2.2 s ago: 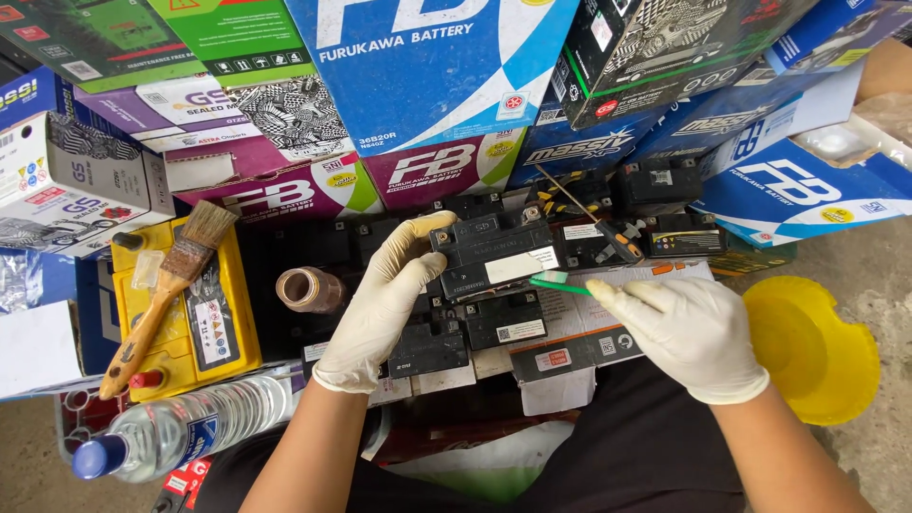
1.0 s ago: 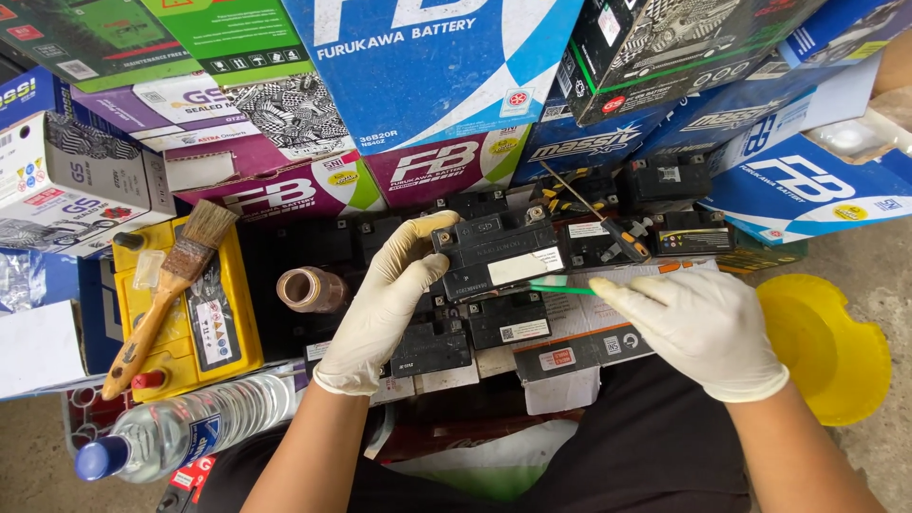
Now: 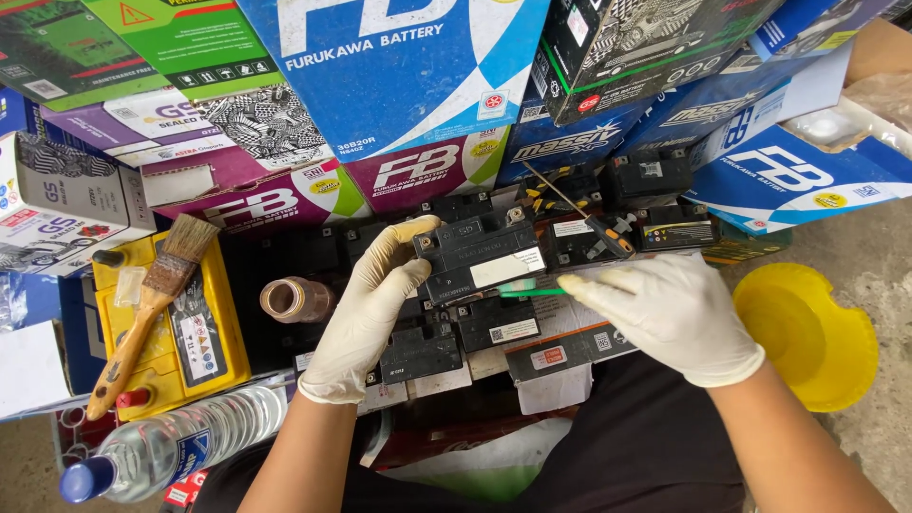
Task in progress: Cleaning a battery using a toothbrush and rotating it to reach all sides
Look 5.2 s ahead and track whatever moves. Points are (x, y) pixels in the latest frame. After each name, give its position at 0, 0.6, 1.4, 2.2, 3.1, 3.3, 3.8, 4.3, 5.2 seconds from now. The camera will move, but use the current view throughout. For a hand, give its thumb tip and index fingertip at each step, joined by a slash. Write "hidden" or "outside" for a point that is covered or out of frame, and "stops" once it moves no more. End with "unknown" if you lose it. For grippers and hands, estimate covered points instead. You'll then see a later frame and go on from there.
green toothbrush: (557, 291) (574, 288) (556, 313) (559, 311) (352, 272) (363, 269) (425, 274) (441, 281) (429, 288)
left hand: (422, 267)/(442, 222) (432, 267)/(438, 222) (424, 271)/(443, 225) (382, 273)/(383, 224) (348, 289)/(366, 248) (362, 295)/(361, 242) (425, 312)/(415, 253) (440, 325)/(430, 268) (431, 316)/(417, 257)
right hand: (590, 283)/(563, 277) (600, 286)/(583, 279) (563, 321)/(538, 306) (571, 345)/(569, 298) (437, 317)/(442, 222) (446, 315)/(447, 225) (463, 299)/(467, 205) (459, 294)/(467, 202) (452, 286)/(459, 212)

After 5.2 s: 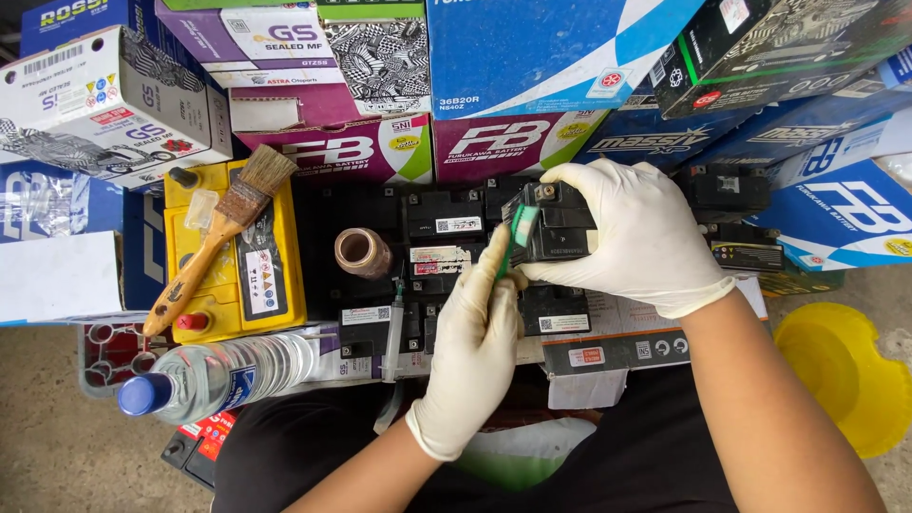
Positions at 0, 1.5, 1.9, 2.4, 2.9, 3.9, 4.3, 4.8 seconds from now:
green toothbrush: (506, 262) (531, 267) (542, 260) (553, 267) (546, 256) (527, 222) (527, 229) (537, 261)
small black battery with white label: (564, 227) (575, 219) (580, 217) (587, 217) (590, 214) (586, 217) stops
left hand: (503, 290)/(500, 229) (515, 300)/(527, 249) (520, 303)/(536, 249) (529, 305)/(548, 249) (522, 301)/(540, 243) (514, 258)/(526, 202) (513, 263)/(525, 211) (519, 301)/(533, 245)
right hand: (525, 265)/(548, 189) (548, 262)/(569, 175) (556, 254)/(574, 173) (575, 256)/(580, 171) (560, 258)/(587, 172) (547, 270)/(573, 173) (546, 273)/(573, 176) (550, 264)/(576, 173)

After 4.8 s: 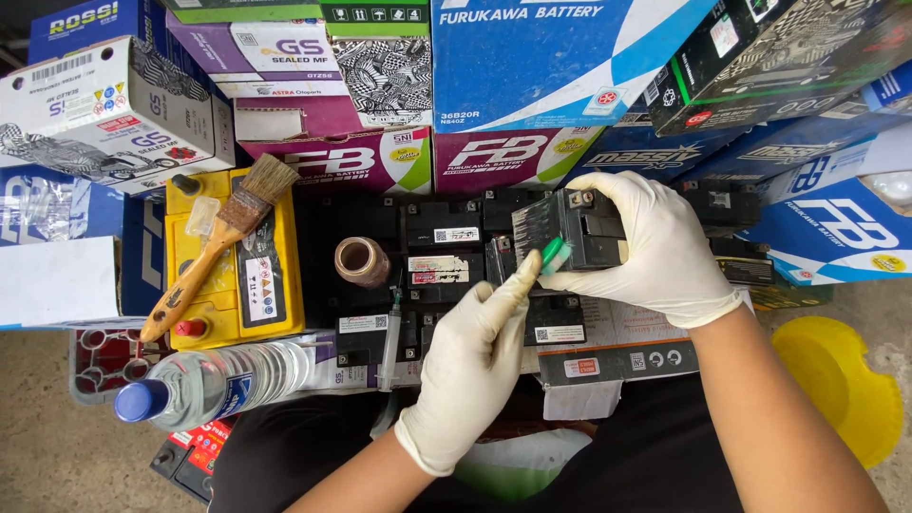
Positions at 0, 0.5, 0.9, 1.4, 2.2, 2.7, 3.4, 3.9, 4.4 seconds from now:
green toothbrush: (534, 272) (551, 291) (525, 231) (525, 248) (525, 234) (517, 228) (520, 245) (517, 231) (530, 269)
left hand: (516, 311)/(531, 257) (523, 338)/(547, 277) (507, 270)/(523, 215) (507, 280)/(523, 229) (509, 269)/(525, 214) (502, 257)/(515, 202) (506, 279)/(519, 225) (505, 258)/(516, 206) (511, 306)/(527, 254)

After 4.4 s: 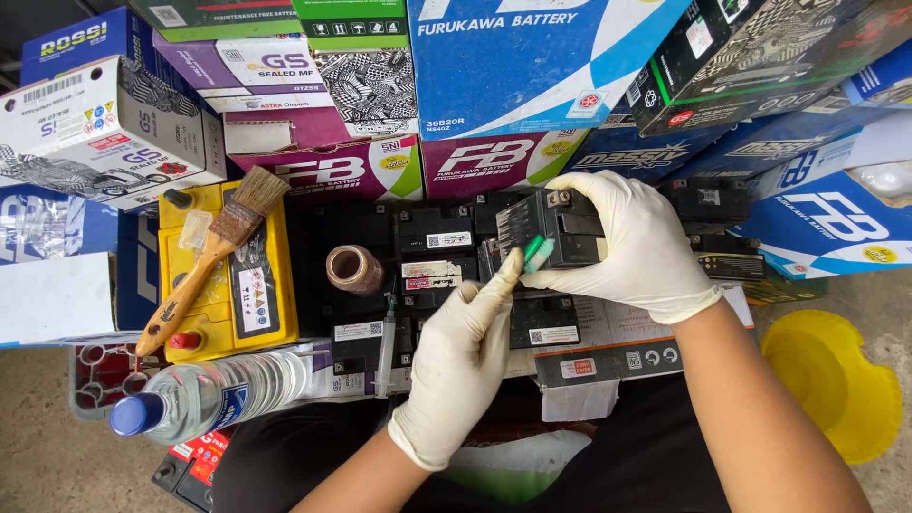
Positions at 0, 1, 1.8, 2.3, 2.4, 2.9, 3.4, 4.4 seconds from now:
green toothbrush: (517, 271) (508, 261) (520, 275) (521, 264) (517, 258) (515, 221) (508, 218) (467, 253)
small black battery with white label: (563, 231) (559, 231) (560, 232) (562, 232) (562, 231) (564, 236) (558, 241) (537, 261)
left hand: (500, 308)/(513, 255) (502, 288)/(508, 236) (504, 300)/(523, 254) (508, 285)/(524, 240) (504, 280)/(523, 234) (495, 250)/(518, 195) (489, 246)/(508, 192) (455, 277)/(473, 230)
right hand: (527, 277)/(553, 186) (523, 277)/(551, 188) (529, 275)/(549, 190) (528, 280)/(553, 186) (528, 282)/(552, 186) (526, 289)/(552, 190) (522, 291)/(547, 198) (497, 309)/(505, 219)

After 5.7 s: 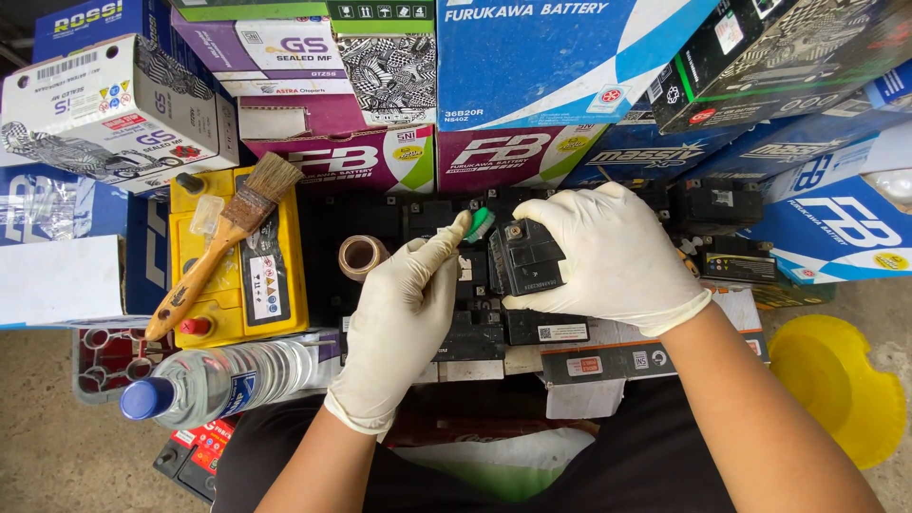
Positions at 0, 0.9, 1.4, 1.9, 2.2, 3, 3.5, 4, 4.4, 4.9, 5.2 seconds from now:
green toothbrush: (460, 241) (482, 247) (478, 248) (483, 279) (479, 267) (478, 259) (485, 300) (478, 260) (477, 268) (490, 227) (496, 227)
left hand: (449, 259)/(468, 214) (472, 275)/(481, 221) (475, 264)/(481, 222) (480, 302)/(478, 258) (478, 284)/(476, 242) (477, 274)/(474, 231) (486, 318)/(481, 275) (476, 278)/(476, 233) (477, 288)/(474, 244) (471, 245)/(498, 197) (464, 240)/(511, 203)
right hand: (508, 305)/(521, 223) (506, 305)/(522, 217) (503, 306)/(522, 216) (504, 304)/(521, 221) (502, 302)/(520, 223) (501, 302)/(519, 218) (503, 304)/(521, 218) (502, 302)/(522, 216) (500, 302)/(521, 217) (503, 306)/(530, 222) (505, 304)/(523, 179)

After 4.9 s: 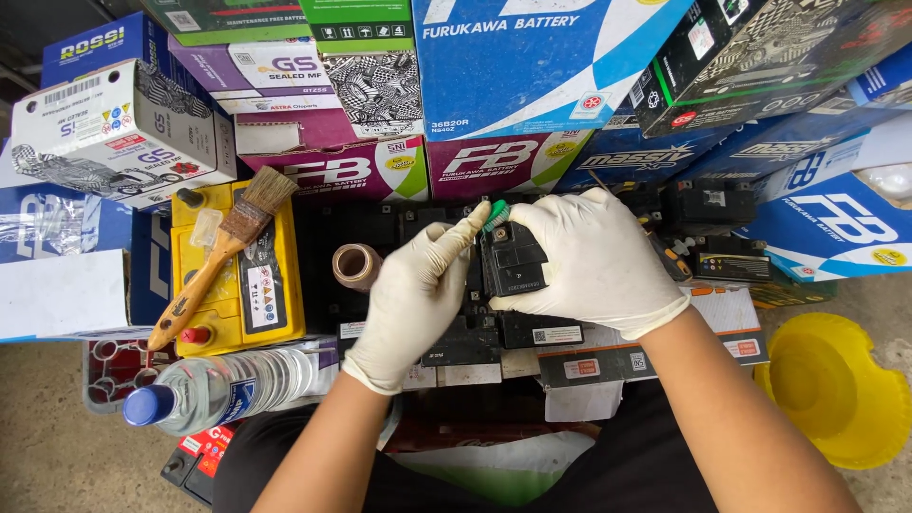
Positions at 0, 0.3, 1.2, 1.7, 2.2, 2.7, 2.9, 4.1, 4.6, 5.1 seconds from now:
green toothbrush: (477, 232) (483, 232) (452, 230) (477, 307) (558, 295) (588, 290) (587, 290) (594, 292) (559, 272) (556, 251)
left hand: (461, 251)/(484, 203) (453, 246)/(496, 208) (452, 236)/(465, 203) (481, 328)/(480, 276) (478, 272)/(468, 223) (510, 248)/(511, 214) (510, 248)/(511, 215) (513, 246)/(510, 213) (511, 246)/(505, 211) (511, 246)/(496, 199)
right hand: (494, 309)/(518, 226) (495, 307)/(508, 185) (495, 318)/(500, 180) (507, 384)/(527, 332) (580, 350)/(595, 289) (607, 348)/(608, 293) (612, 346)/(611, 295) (618, 347)/(609, 290) (580, 317)/(571, 263) (578, 303)/(569, 249)

